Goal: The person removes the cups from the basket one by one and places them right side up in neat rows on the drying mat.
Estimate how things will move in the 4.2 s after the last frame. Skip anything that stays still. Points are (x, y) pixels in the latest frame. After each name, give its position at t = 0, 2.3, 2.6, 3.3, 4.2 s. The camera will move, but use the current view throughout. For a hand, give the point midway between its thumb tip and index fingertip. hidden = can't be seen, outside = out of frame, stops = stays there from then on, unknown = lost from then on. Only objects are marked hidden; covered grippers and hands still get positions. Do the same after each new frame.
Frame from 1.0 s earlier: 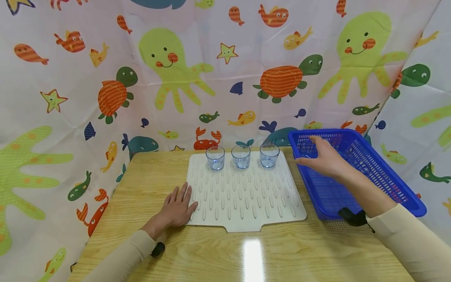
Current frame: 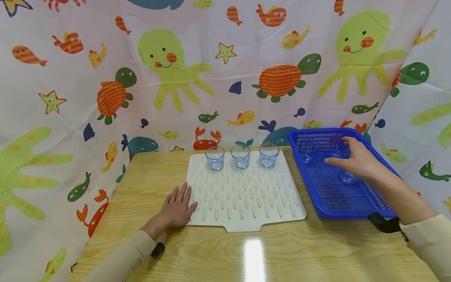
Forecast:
clear bluish glass cup: (348, 175) hidden hidden (349, 157) (341, 149)

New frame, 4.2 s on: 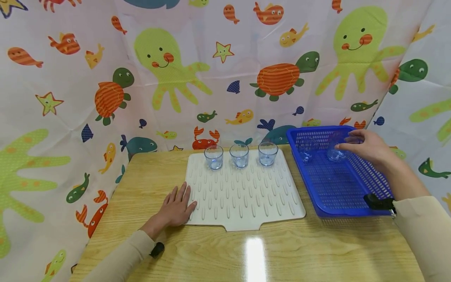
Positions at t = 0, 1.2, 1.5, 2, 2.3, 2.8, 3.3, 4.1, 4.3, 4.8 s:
clear bluish glass cup: (339, 147) (330, 147) (327, 148) (319, 148) (314, 149) (307, 151) (298, 153) (283, 155) (279, 155) (268, 156)
right hand: (344, 139) (333, 140) (329, 140) (321, 141) (316, 142) (309, 145) (299, 146) (283, 148) (279, 148) (268, 150)

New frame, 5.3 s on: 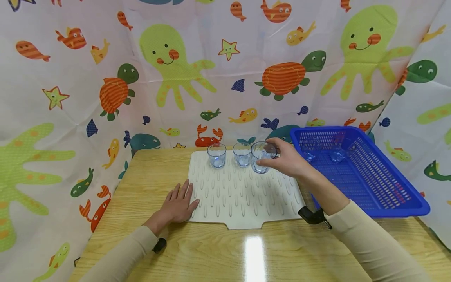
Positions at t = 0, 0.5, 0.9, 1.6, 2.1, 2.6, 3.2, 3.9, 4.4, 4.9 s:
clear bluish glass cup: (262, 157) (252, 159) (241, 161) (229, 170) (227, 172) (220, 172) (214, 175) stops
right hand: (262, 151) (251, 154) (241, 156) (229, 165) (226, 167) (220, 167) (214, 169) (212, 171) unknown

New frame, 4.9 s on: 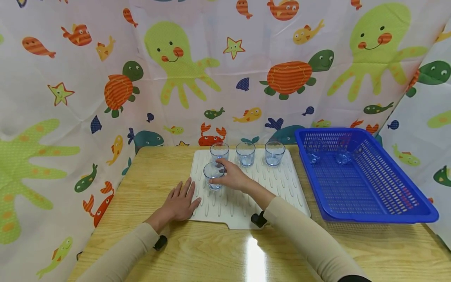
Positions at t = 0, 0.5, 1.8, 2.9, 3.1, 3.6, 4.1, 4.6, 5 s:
right hand: (214, 170) (217, 169) (249, 173) (295, 153) (302, 147) (318, 139) (321, 140) (320, 143) (321, 146)

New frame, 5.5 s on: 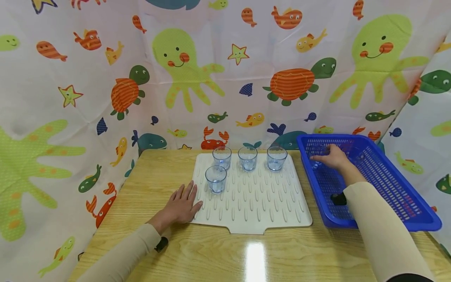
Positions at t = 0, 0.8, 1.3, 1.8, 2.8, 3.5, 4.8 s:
clear bluish glass cup: (316, 157) (316, 152) (316, 151) (317, 150) (316, 152) (301, 157) (259, 173)
right hand: (321, 152) (320, 148) (320, 146) (320, 143) (321, 145) (303, 150) (260, 168)

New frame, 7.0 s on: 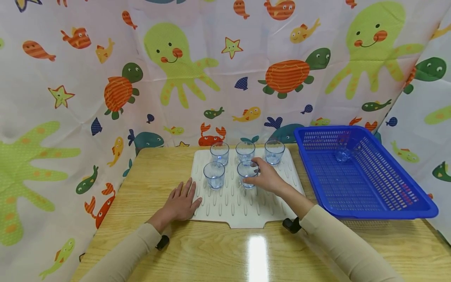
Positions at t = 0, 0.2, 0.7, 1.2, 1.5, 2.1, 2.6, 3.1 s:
right hand: (248, 169) (248, 169) (251, 167) (257, 166) (260, 166) (292, 158) (334, 137) (351, 132)

